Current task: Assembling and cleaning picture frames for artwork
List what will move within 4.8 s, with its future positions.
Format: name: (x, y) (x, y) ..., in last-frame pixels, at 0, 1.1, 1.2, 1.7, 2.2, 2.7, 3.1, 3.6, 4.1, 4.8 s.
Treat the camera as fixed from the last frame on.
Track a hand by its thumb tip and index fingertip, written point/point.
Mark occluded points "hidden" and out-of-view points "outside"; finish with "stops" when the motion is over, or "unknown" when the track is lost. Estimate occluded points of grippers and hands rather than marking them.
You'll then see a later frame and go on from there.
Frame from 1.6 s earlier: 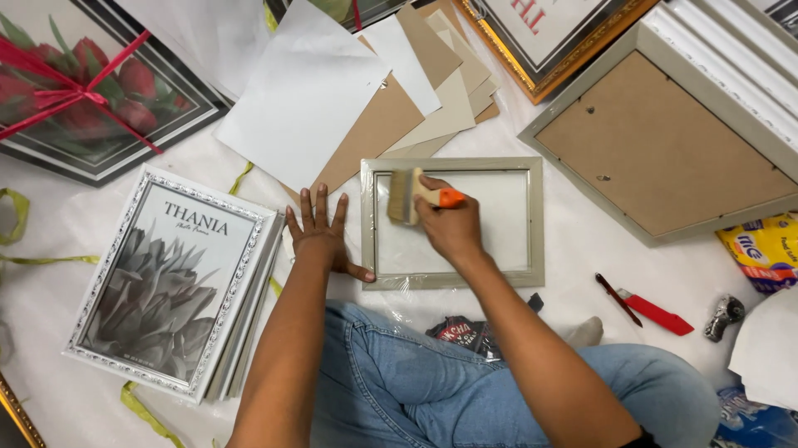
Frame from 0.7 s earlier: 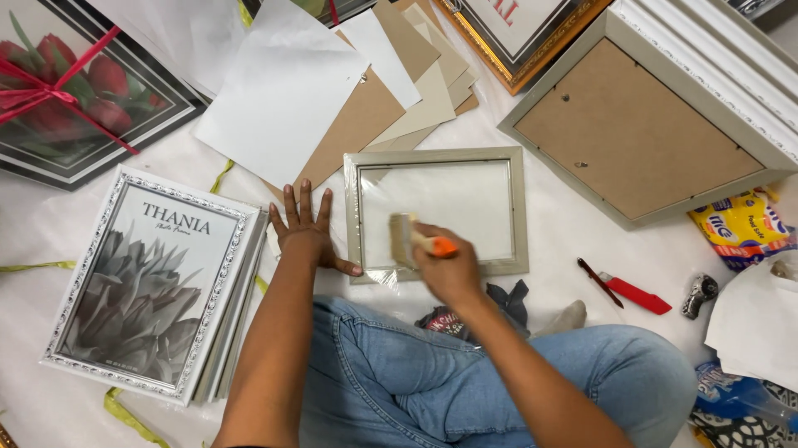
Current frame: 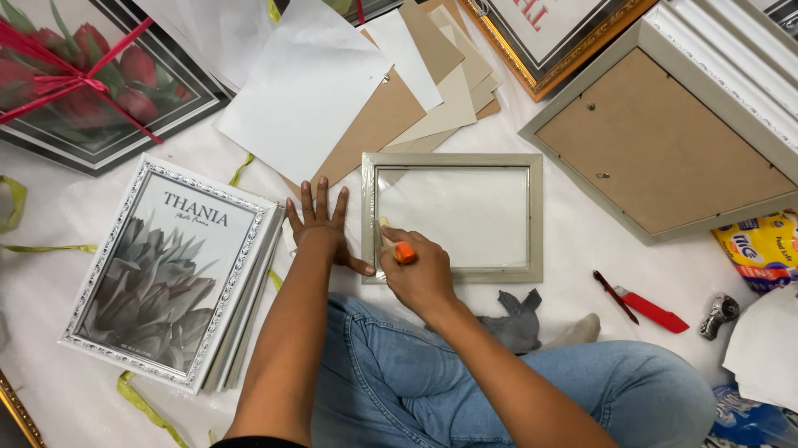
paintbrush with orange-tipped handle: (394, 241) (433, 174) (490, 174) (429, 227) (538, 235) (392, 229) (565, 198) (407, 186) (621, 210) (578, 228)
right hand: (384, 255)/(381, 235) (439, 181)/(435, 162) (495, 179)/(492, 161) (421, 248)/(420, 225) (539, 240)/(538, 225) (377, 246)/(374, 225) (564, 195)/(569, 182) (402, 198)/(400, 178) (605, 207)/(597, 201) (563, 238)/(571, 219)

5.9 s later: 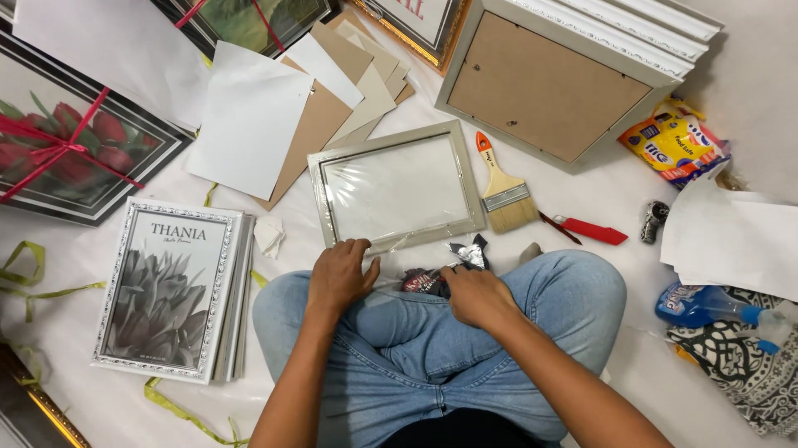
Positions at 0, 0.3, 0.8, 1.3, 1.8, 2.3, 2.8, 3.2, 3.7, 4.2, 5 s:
crumpled white tissue: (269, 235) (269, 235) (267, 214) (265, 207) (275, 204) (307, 217) (408, 271) (412, 277) (425, 287) (438, 281) (453, 189)
left hand: (378, 257)/(367, 244) (371, 257)/(360, 247) (301, 234)/(285, 222) (303, 227)/(269, 214) (307, 226)/(279, 210) (313, 225)/(303, 207) (397, 269)/(403, 248) (409, 284)/(397, 251) (418, 294)/(417, 263) (423, 292)/(426, 283) (448, 203)/(448, 193)
right hand: (457, 295)/(447, 270) (456, 293)/(458, 296) (454, 300)/(455, 298) (452, 286)/(452, 280) (443, 289)/(442, 286) (440, 298)/(442, 299) (417, 282)/(415, 244) (432, 258)/(428, 255) (424, 298)/(424, 276) (446, 286)/(441, 268) (487, 225)/(473, 203)

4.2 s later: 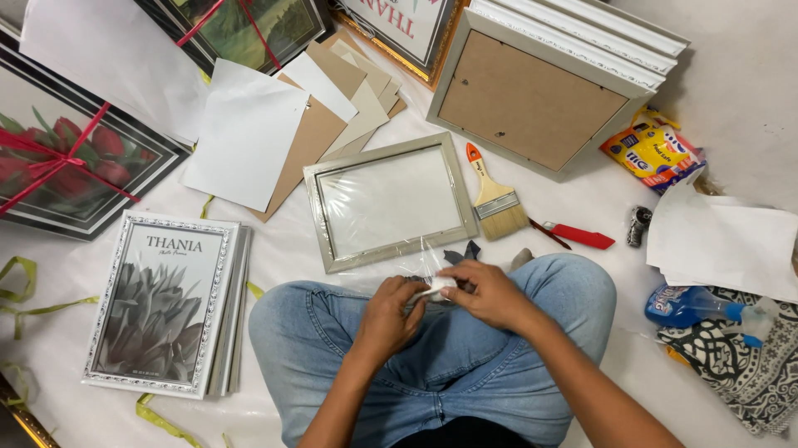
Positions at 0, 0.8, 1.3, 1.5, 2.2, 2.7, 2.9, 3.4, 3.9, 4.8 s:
crumpled white tissue: (438, 287) (453, 199) (447, 178) (437, 162) (447, 173) (445, 156) (447, 186) (448, 198) (434, 149) (432, 196)
left hand: (423, 301)/(426, 291) (445, 216)/(445, 206) (437, 190)/(439, 189) (432, 176)/(431, 173) (440, 184)/(435, 183) (438, 167)/(432, 167) (440, 198)/(434, 198) (438, 205)/(432, 207) (423, 157)/(419, 159) (426, 207)/(420, 207)
right hand: (445, 293)/(440, 276) (483, 235)/(470, 215) (481, 242)/(468, 216) (481, 238)/(469, 214) (481, 237)/(468, 215) (481, 233)/(468, 215) (479, 235)/(467, 218) (469, 229)/(469, 232) (467, 230)/(465, 232) (462, 239)/(463, 240)

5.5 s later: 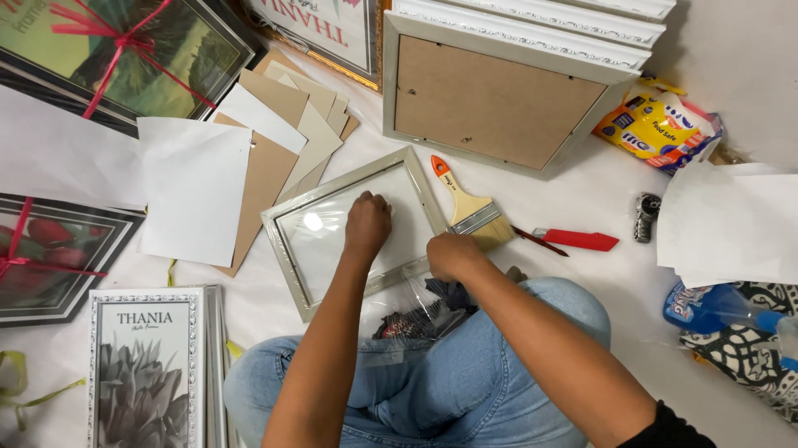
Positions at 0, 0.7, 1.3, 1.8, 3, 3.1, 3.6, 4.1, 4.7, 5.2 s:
crumpled white tissue: (387, 205) (393, 244) (394, 254) (395, 262) (383, 242) (385, 252) (377, 233) (380, 249) (385, 269) (360, 216)
left hand: (387, 209)/(381, 211) (393, 249)/(389, 252) (374, 203)/(374, 203) (392, 265)/(390, 269) (377, 245)/(376, 248) (380, 255)/(379, 259) (371, 235)/(370, 239) (357, 199)/(357, 197) (379, 272)/(378, 276) (351, 219)/(352, 224)

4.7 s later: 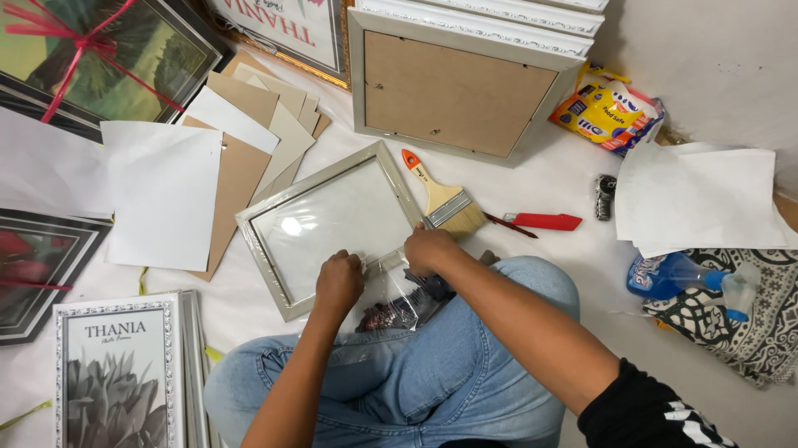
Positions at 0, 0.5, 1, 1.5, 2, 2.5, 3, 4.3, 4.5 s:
crumpled white tissue: (362, 264) (334, 213) (337, 219) (356, 267) hidden hidden hidden hidden hidden
left hand: (357, 268)/(355, 272) (326, 217)/(327, 222) (330, 223)/(328, 226) (351, 270)/(351, 274) (313, 203)/(313, 204) (322, 229)/(322, 229) (338, 273)/(339, 272) (326, 266)/(324, 268) (329, 282)/(330, 284)
right hand: (422, 264)/(421, 246) (423, 264)/(421, 248) (423, 264)/(425, 245) (424, 265)/(424, 245) (421, 263)/(424, 232) (420, 263)/(426, 234) (409, 239)/(402, 217) (419, 249)/(403, 222) (420, 249)/(403, 222)

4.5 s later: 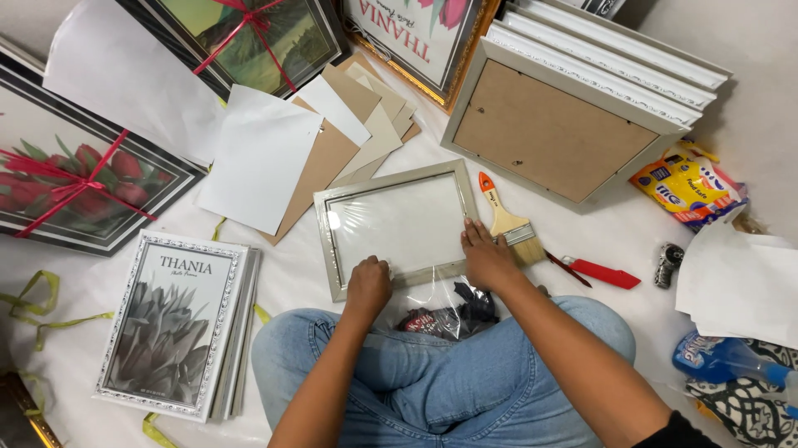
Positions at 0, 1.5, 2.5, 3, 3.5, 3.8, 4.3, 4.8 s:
left hand: (383, 273)/(383, 276) (374, 277)/(370, 277) (345, 213)/(348, 214) (355, 272)/(357, 273) (350, 250)/(352, 250) (338, 212)/(341, 213) (337, 239)/(340, 240) (354, 282)/(354, 278)

